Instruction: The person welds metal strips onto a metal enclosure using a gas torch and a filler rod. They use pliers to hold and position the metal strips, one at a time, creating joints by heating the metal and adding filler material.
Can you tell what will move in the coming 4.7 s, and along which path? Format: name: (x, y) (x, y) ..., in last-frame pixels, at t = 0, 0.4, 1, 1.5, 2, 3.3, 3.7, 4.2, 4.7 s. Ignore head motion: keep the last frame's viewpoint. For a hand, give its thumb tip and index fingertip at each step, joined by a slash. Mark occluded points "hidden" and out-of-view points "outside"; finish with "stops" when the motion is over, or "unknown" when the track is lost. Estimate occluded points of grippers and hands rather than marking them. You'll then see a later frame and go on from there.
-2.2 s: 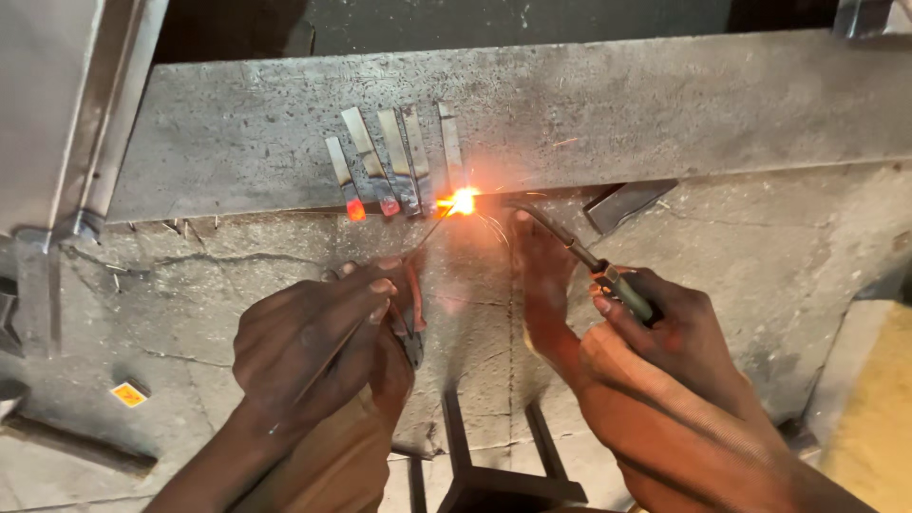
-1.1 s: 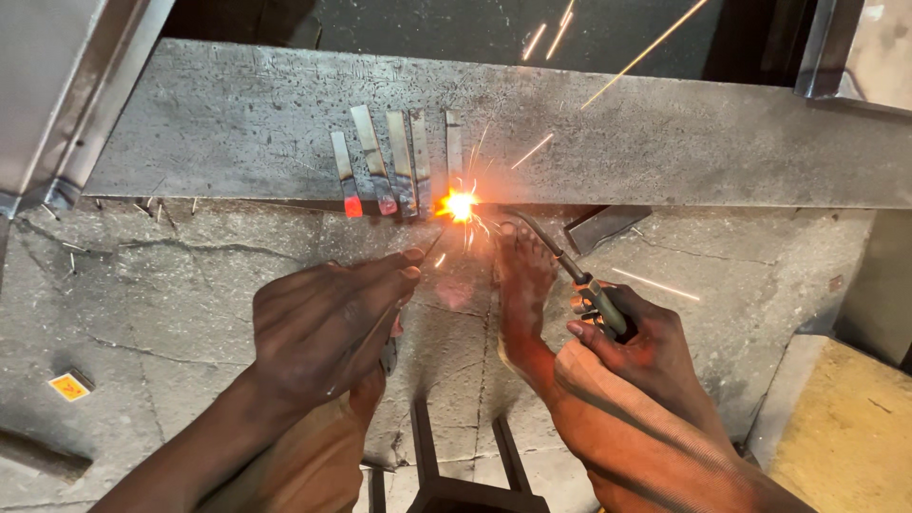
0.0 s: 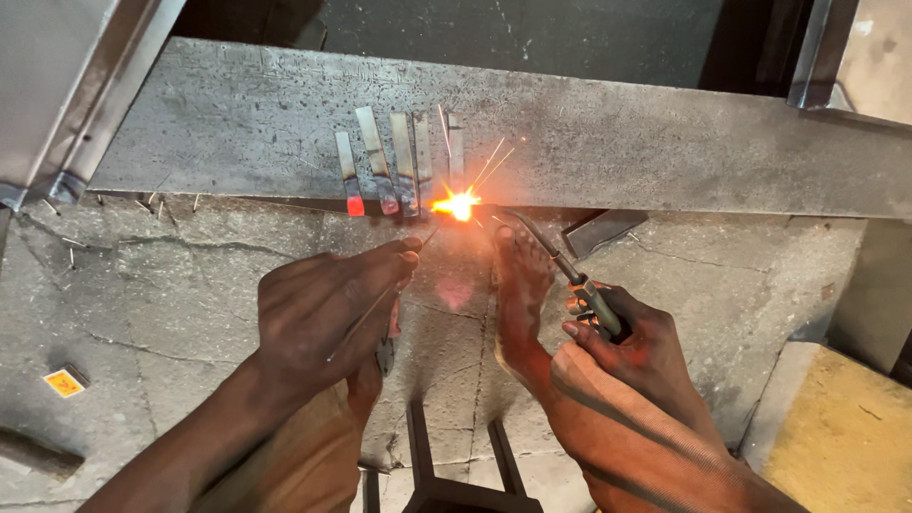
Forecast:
thin filler rod: (398, 279) (392, 282) (391, 280) (395, 279) (390, 274) (392, 265) (388, 243) (390, 235) (367, 273)
left hand: (401, 279)/(405, 258) (396, 279)/(403, 256) (398, 278)/(405, 253) (401, 273)/(414, 248) (398, 262)/(410, 242) (404, 260)/(413, 241) (401, 245)/(404, 231) (393, 240)/(390, 230) (364, 294)/(369, 286)

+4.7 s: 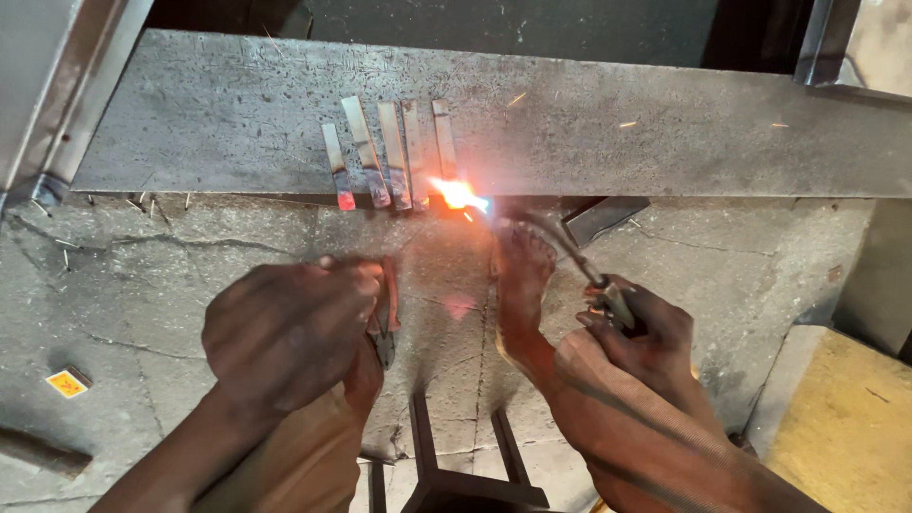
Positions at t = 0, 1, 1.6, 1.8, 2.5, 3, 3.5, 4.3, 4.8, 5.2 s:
thin filler rod: (363, 271) (409, 296) (439, 286) (442, 293) (451, 288) (457, 287) (456, 288) (446, 292) (444, 288) (440, 297)
left hand: (361, 294)/(365, 286) (385, 332)/(399, 315) (413, 317)/(427, 307) (421, 318)/(436, 307) (428, 318)/(444, 304) (429, 327)/(450, 306) (427, 328)/(446, 304) (422, 314)/(436, 303) (423, 311)/(437, 301) (424, 327)/(434, 307)
right hand: (582, 314)/(599, 280) (572, 310)/(592, 271) (587, 305)/(605, 270) (591, 307)/(610, 268) (594, 310)/(610, 273) (598, 313)/(609, 272) (602, 319)/(613, 275) (589, 318)/(605, 282) (586, 317)/(601, 281) (597, 317)/(604, 293)

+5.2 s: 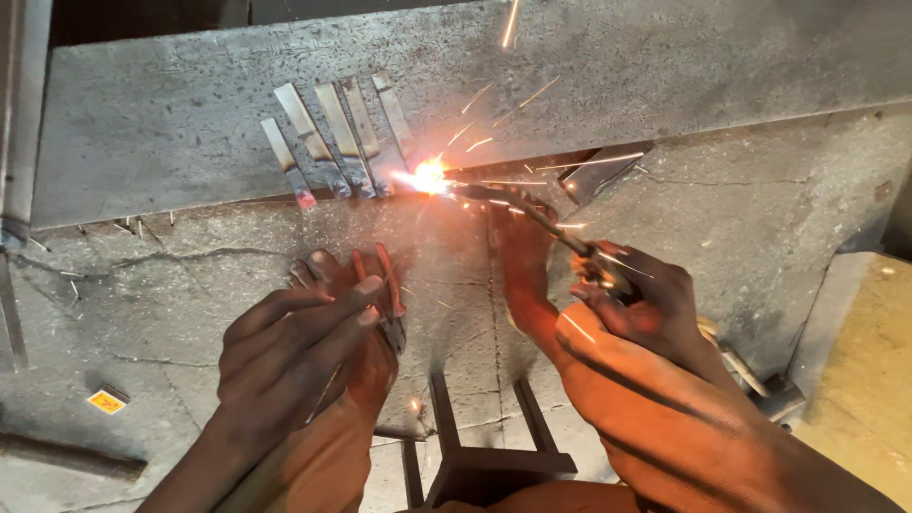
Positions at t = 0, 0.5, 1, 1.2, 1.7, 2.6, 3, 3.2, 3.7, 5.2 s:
gas welding torch: (573, 244) (559, 237) (558, 237) (559, 239) (561, 238) (553, 239) (555, 240) (569, 236) (554, 270) (522, 263)
thin filler rod: (373, 295) (355, 289) (356, 280) (361, 281) (357, 278) (340, 288) (346, 284) (324, 289) (294, 339) (310, 311)
left hand: (362, 328)/(363, 308) (339, 319)/(342, 305) (338, 316)/(346, 303) (339, 318)/(347, 303) (334, 314)/(343, 298) (336, 317)/(333, 303) (334, 312)/(335, 301) (315, 314)/(309, 309) (279, 370)/(267, 370) (303, 340)/(294, 332)
right hand: (572, 287)/(579, 259) (557, 285)/(572, 242) (555, 283)/(570, 244) (557, 285)/(571, 242) (558, 285)/(571, 242) (553, 270)/(560, 245) (556, 269)/(561, 244) (565, 264)/(571, 247) (552, 297)/(556, 283) (522, 289)/(526, 277)

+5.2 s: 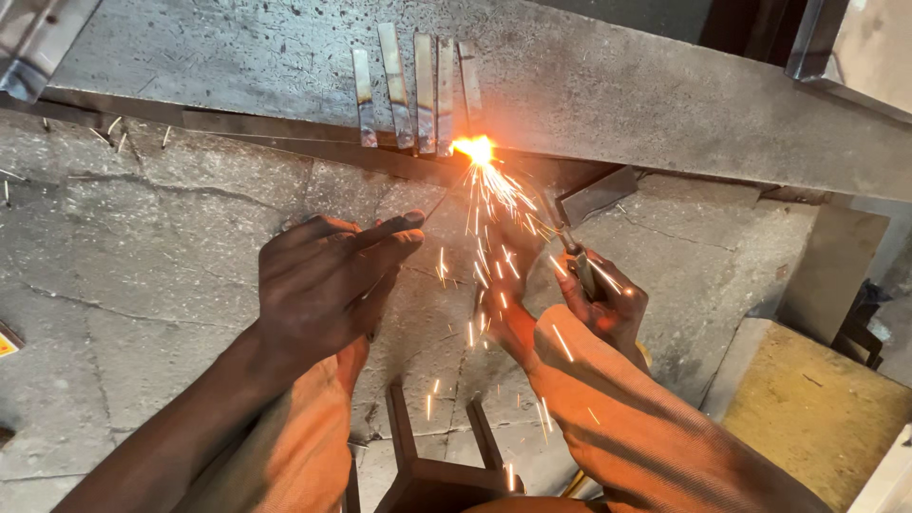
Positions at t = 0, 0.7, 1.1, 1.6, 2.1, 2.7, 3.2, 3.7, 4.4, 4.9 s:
thin filler rod: (423, 219) (421, 211) (421, 206) (421, 203) (424, 200) (420, 200) (421, 197) (420, 195) (423, 192) (426, 188)
left hand: (400, 252)/(411, 234) (401, 246)/(408, 230) (401, 242)/(406, 227) (402, 238)/(407, 225) (401, 235)/(410, 222) (404, 229)/(408, 215) (401, 227)/(404, 212) (400, 227)/(401, 206) (403, 223)/(407, 202) (404, 221)/(408, 202)

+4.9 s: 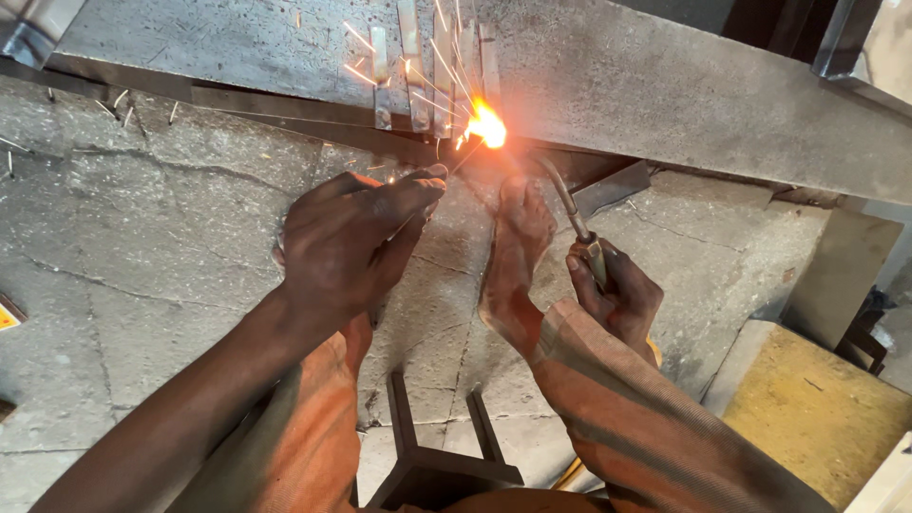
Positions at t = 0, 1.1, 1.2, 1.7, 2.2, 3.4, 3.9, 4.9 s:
gas welding torch: (583, 232) (585, 229) (585, 228) outside (835, 462) outside outside outside
thin filler rod: (450, 172) (441, 168) (438, 169) outside outside hidden (870, 404) hidden
left hand: (425, 206)/(432, 186) (416, 192)/(425, 177) (412, 192)/(419, 178) (256, 25)/(251, 19) outside (858, 403)/(890, 404) (823, 444)/(819, 437) (60, 31)/outside
right hand: (574, 255)/(584, 248) (577, 252)/(589, 245) (576, 252)/(589, 243) (817, 349)/(827, 351) (837, 459)/(816, 452) outside outside (866, 256)/(866, 265)

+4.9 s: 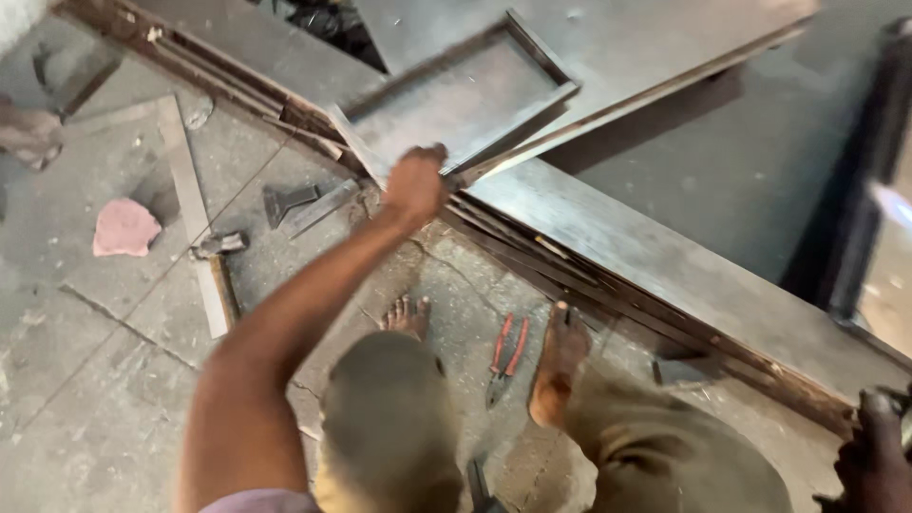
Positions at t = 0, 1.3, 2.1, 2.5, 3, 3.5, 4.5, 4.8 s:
gas welding torch: (876, 403) (584, 302) (568, 301) stops
thin filler rod: hidden (417, 217) (437, 227) stops
shallow rectangular metal tray: (453, 103) (443, 161) stops
left hand: (456, 181)/(444, 162) (401, 231)/(397, 218) (420, 255)/(420, 228) (422, 250)/(420, 226) (409, 251)/(419, 227) (411, 244)/(424, 227) (409, 249)/(421, 233) (408, 251)/(421, 234)
right hand: (829, 370)/(838, 386) (583, 325)/(599, 323) (570, 327)/(585, 328) (569, 327)/(582, 324) (566, 324)/(573, 315) stops

